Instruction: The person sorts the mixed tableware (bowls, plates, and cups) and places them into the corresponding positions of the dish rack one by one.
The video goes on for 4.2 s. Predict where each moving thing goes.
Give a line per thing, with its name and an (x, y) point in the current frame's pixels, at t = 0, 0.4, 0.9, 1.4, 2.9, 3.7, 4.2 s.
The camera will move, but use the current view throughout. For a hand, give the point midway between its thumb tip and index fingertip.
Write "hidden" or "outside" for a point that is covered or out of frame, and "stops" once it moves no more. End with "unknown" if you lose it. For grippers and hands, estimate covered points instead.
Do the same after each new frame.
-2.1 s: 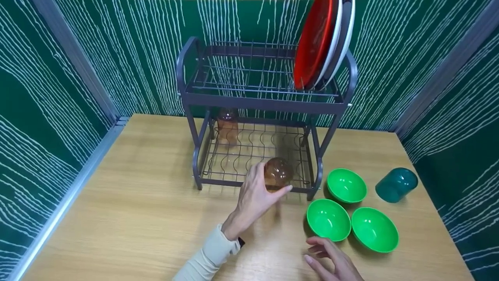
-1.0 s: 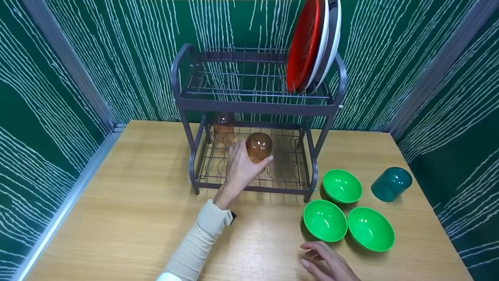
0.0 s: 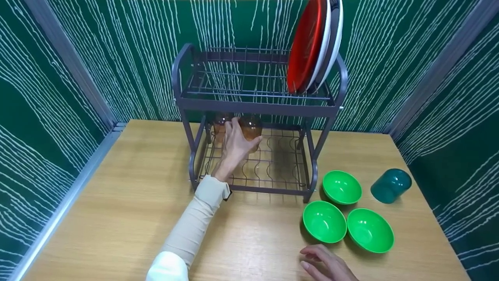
left hand: (260, 125) (258, 118) (257, 117) (258, 119) (267, 115) (268, 118) (276, 136)

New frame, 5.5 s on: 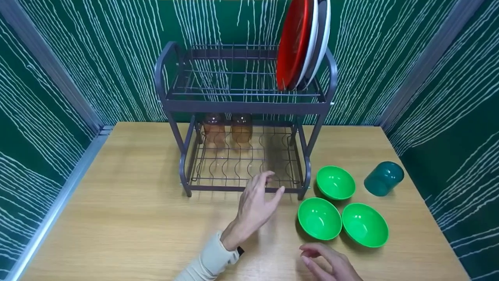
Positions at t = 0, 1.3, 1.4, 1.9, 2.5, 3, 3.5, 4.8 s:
left hand: (289, 181) (312, 219) (314, 222) (317, 230) (321, 241) (324, 244) (325, 246) (326, 248)
right hand: (311, 250) (390, 198) (395, 195) (407, 182) (405, 167) (400, 163) (396, 160) (398, 170)

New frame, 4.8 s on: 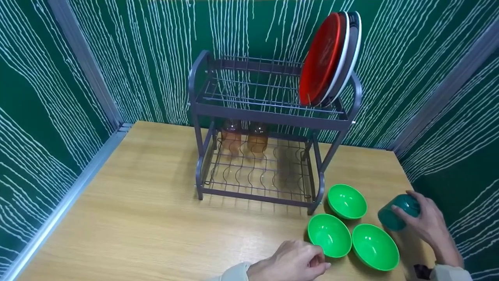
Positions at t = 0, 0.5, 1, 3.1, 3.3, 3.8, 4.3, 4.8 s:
teal translucent cup: (398, 212) (405, 223) (415, 239) hidden hidden outside (339, 275) (336, 269)
left hand: (336, 265) (337, 269) (337, 272) (341, 275) (342, 274) (347, 274) (347, 271) (347, 262)
right hand: (411, 196) (416, 205) (423, 219) unknown

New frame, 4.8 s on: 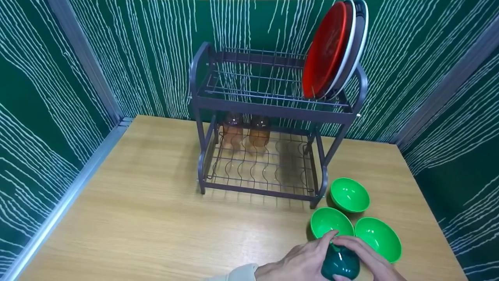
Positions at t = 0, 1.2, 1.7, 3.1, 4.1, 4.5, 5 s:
teal translucent cup: (339, 262) (323, 236) (312, 215) (285, 165) (287, 145) (291, 139) (293, 132)
left hand: (350, 255) (338, 235) (327, 214) (300, 160) (299, 140) (301, 134) (303, 121)
right hand: (340, 255) (346, 242) (342, 247) (337, 252) (339, 253) stops

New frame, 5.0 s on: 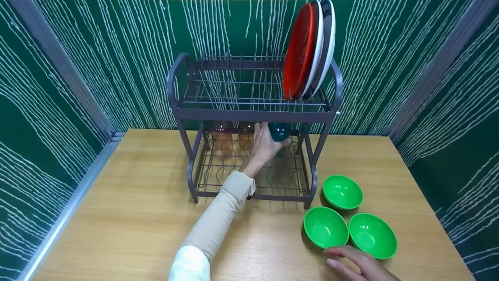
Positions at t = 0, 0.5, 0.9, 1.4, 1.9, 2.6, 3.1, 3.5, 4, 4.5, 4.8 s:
left hand: (288, 122) (292, 119) (293, 119) (293, 123) (291, 123) (295, 115) (294, 121) (296, 136) (299, 153) (303, 174) (307, 186)

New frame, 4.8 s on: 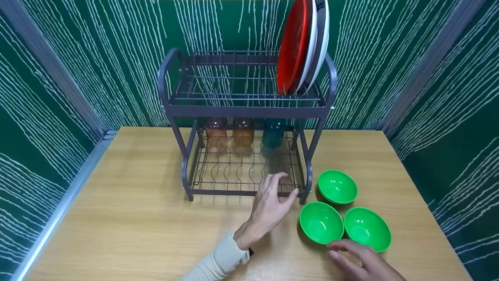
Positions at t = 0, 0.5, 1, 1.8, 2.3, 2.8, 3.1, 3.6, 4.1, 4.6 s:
green plastic bowl: (321, 222) (321, 222) (321, 222) (321, 225) (320, 227) (321, 225) (322, 226) (326, 231) stops
left hand: (302, 181) (312, 199) (315, 208) (315, 213) (314, 214) (313, 212) (314, 211) (318, 212) (324, 214) (329, 215)
right hand: (338, 248) (338, 250) (338, 252) (337, 251) (339, 245) (348, 228) (352, 221) (345, 221) (344, 223) (342, 223)

